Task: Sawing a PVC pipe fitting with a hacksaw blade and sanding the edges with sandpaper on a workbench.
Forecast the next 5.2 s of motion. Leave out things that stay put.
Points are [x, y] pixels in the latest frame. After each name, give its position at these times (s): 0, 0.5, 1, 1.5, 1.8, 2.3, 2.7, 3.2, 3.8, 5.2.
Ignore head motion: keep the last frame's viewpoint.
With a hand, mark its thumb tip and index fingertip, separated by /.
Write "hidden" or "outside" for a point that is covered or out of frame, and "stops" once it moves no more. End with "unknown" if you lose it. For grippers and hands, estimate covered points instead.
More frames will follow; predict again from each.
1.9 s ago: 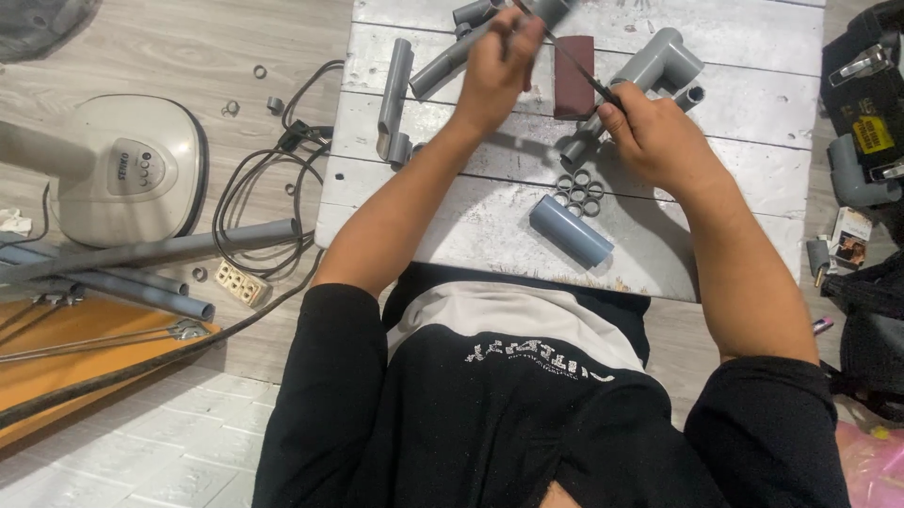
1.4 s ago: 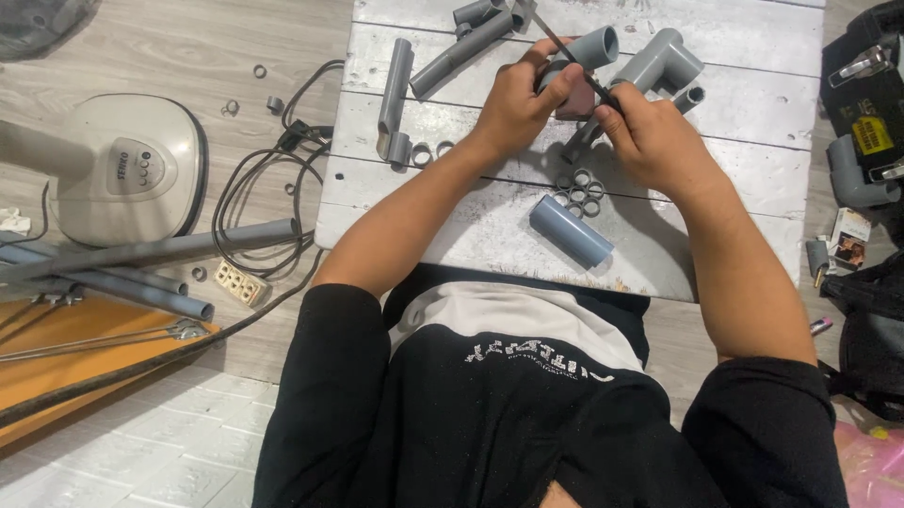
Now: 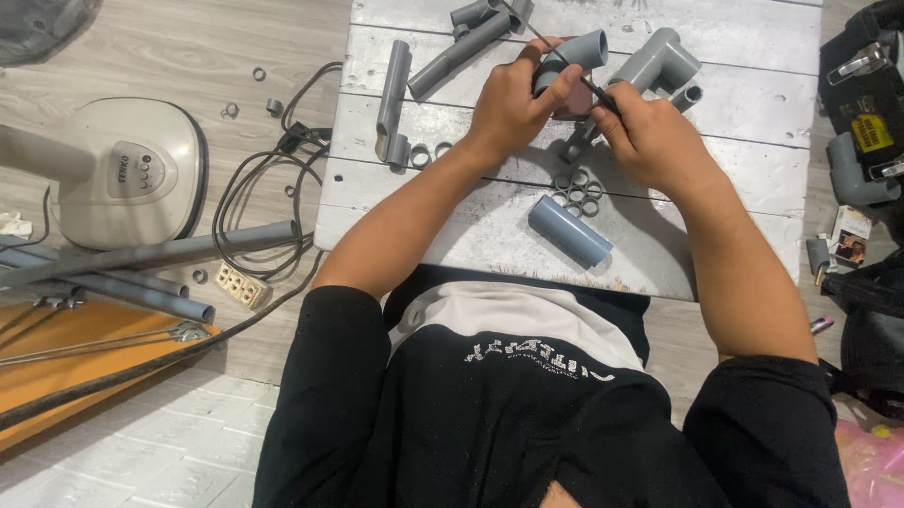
gray PVC elbow fitting: [569, 56] [568, 57] [567, 57] [567, 57] [566, 57] [567, 56] [566, 57] [567, 56] [549, 26] [562, 43]
left hand: [574, 73]/[563, 51] [579, 76]/[562, 54] [578, 76]/[562, 53] [576, 74]/[563, 54] [576, 75]/[564, 53] [574, 74]/[562, 54] [574, 74]/[563, 55] [575, 72]/[562, 54] [528, 35]/[544, 51] [572, 71]/[562, 39]

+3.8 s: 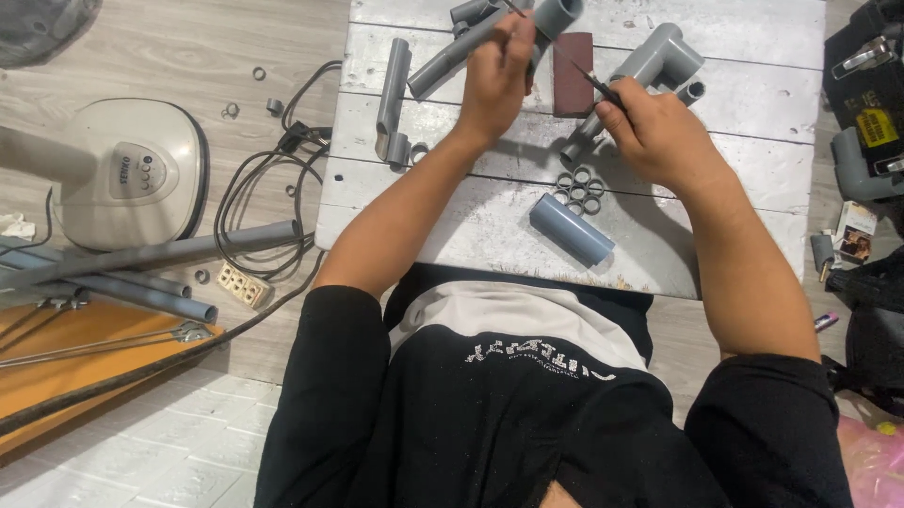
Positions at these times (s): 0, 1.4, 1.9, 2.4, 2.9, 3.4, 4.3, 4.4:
gray PVC elbow fitting: [548, 21] [561, 39] [485, 19] [501, 19] [504, 20] [554, 29] [566, 51] [551, 24]
left hand: [527, 31]/[544, 47] [572, 67]/[562, 35] [445, 3]/[524, 5] [459, 2]/[535, 12] outside/[509, 38] [532, 37]/[541, 56] [571, 73]/[563, 52] [544, 44]/[543, 39]

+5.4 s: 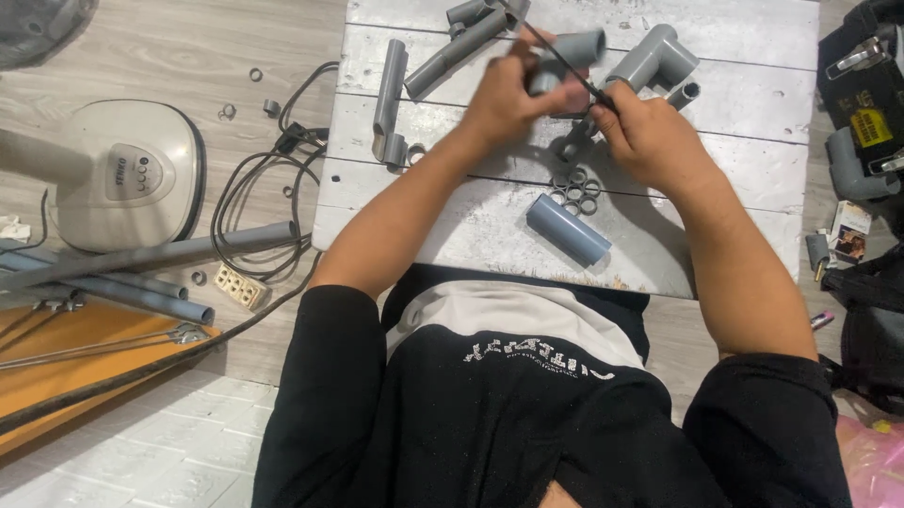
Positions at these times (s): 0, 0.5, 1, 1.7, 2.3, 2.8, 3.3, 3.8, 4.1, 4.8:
gray PVC elbow fitting: [562, 54] [576, 51] [582, 47] [580, 52] [579, 54] [578, 56] [567, 26] [532, 18] [581, 50] [528, 17]
hacksaw blade with black handle: [559, 58] [571, 52] [577, 53] [572, 54] [570, 54] [570, 55] [578, 48] stops
left hand: [583, 92]/[562, 97] [579, 80]/[569, 41] [582, 83]/[571, 28] [589, 100]/[573, 23] [582, 102]/[572, 25] [581, 103]/[574, 28] [572, 75]/[554, 25] [537, 41]/[528, 9] [584, 92]/[568, 40] [532, 37]/outside
right hand: [596, 112]/[612, 111] [600, 107]/[616, 112] [604, 105]/[617, 110] [603, 105]/[610, 103] [601, 108]/[611, 102] [597, 109]/[609, 109] [604, 100]/[618, 101] [613, 95]/[630, 109] [606, 102]/[626, 112] [612, 99]/[624, 104]

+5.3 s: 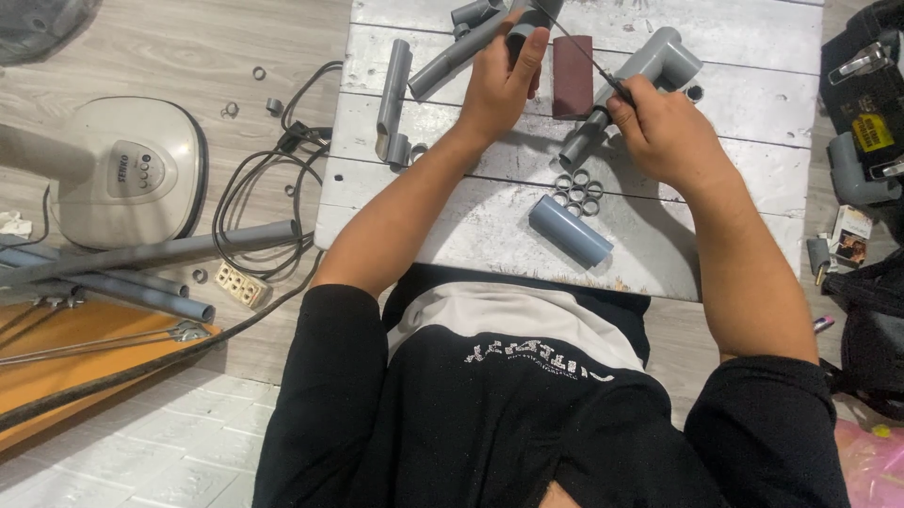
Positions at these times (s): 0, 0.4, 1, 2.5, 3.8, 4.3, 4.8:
gray PVC elbow fitting: [533, 18] [536, 21] [580, 35] [535, 30] [533, 25] [549, 34] [568, 62]
hacksaw blade with black handle: [582, 51] [585, 49] [583, 45] [538, 44] [547, 43] [543, 48] [529, 55]
left hand: [542, 39]/[532, 5] [547, 42]/[539, 9] [585, 82]/[561, 19] [556, 61]/[549, 22] [550, 78]/[555, 57] [556, 98]/[564, 76] [571, 108]/[586, 85]
right hand: [614, 103]/[626, 106] [617, 100]/[629, 106] [624, 88]/[622, 100] [626, 89]/[637, 86] [635, 83]/[643, 86] [629, 88]/[632, 93] [614, 93]/[617, 102]

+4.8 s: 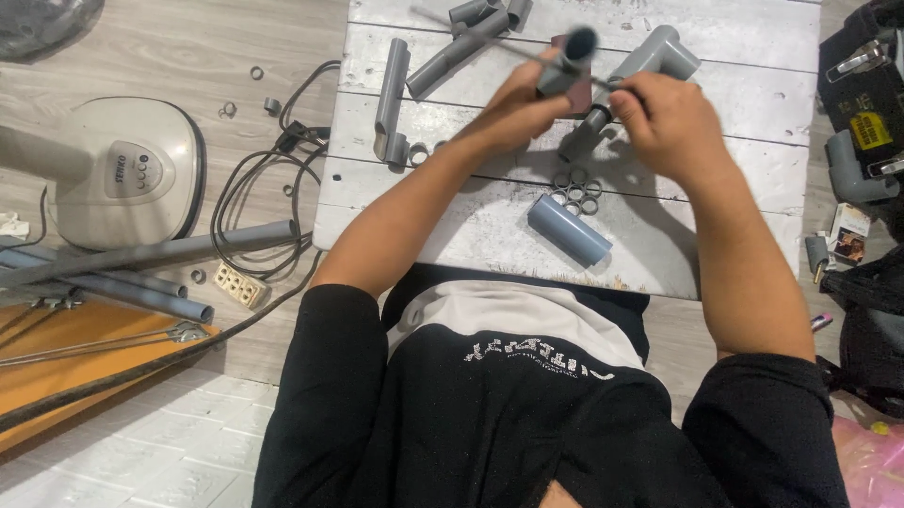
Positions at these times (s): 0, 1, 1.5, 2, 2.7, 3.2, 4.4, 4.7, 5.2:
gray PVC elbow fitting: [568, 61] [544, 32] [544, 28] [540, 32] [539, 32] [565, 50] [554, 41] [554, 41] [562, 50]
left hand: [571, 107]/[585, 84] [552, 87]/[545, 89] [559, 83]/[563, 62] [550, 72]/[546, 71] [552, 71]/[542, 71] [574, 95]/[582, 67] [565, 76]/[558, 69] [567, 71]/[559, 38] [575, 80]/[575, 47]
right hand: [613, 92]/[617, 101] [617, 92]/[647, 87] [621, 90]/[652, 79] [617, 92]/[651, 87] [617, 91]/[653, 86] [613, 94]/[641, 88] stops

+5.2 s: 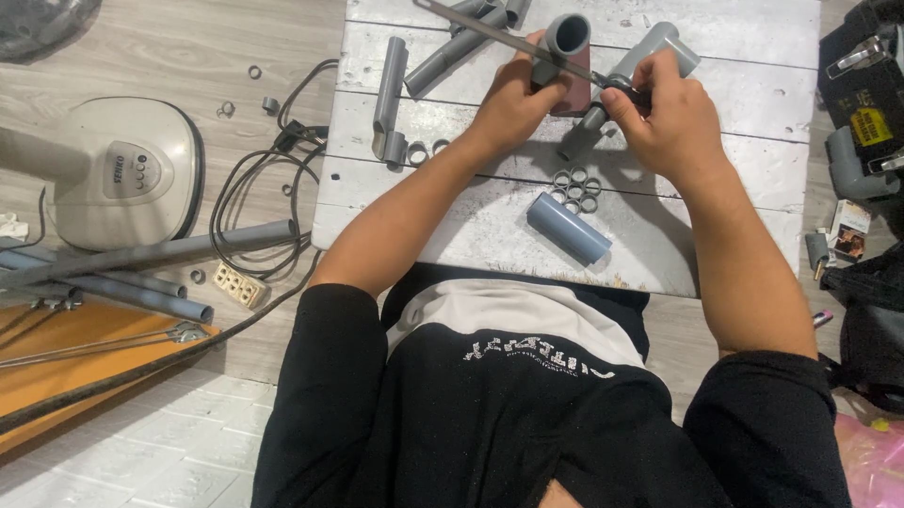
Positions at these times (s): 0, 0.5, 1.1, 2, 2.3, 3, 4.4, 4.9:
gray PVC elbow fitting: [561, 48] [545, 28] [544, 29] [526, 20] [526, 22] [527, 22] [544, 32] [553, 34]
hacksaw blade with black handle: [528, 48] [541, 42] [542, 43] [547, 40] [545, 40] [524, 50] [589, 99] hidden
left hand: [574, 78]/[573, 44] [557, 63]/[553, 49] [556, 63]/[545, 61] [544, 50]/[534, 51] [544, 52]/[532, 51] [547, 52]/[525, 9] [556, 73]/[560, 62] [553, 80]/[544, 80]
right hand: [610, 94]/[642, 87] [618, 87]/[652, 84] [617, 87]/[651, 82] [619, 81]/[645, 80] [619, 83]/[640, 82] [614, 95]/[623, 86] [601, 118]/[617, 117] [782, 61]/[735, 70]

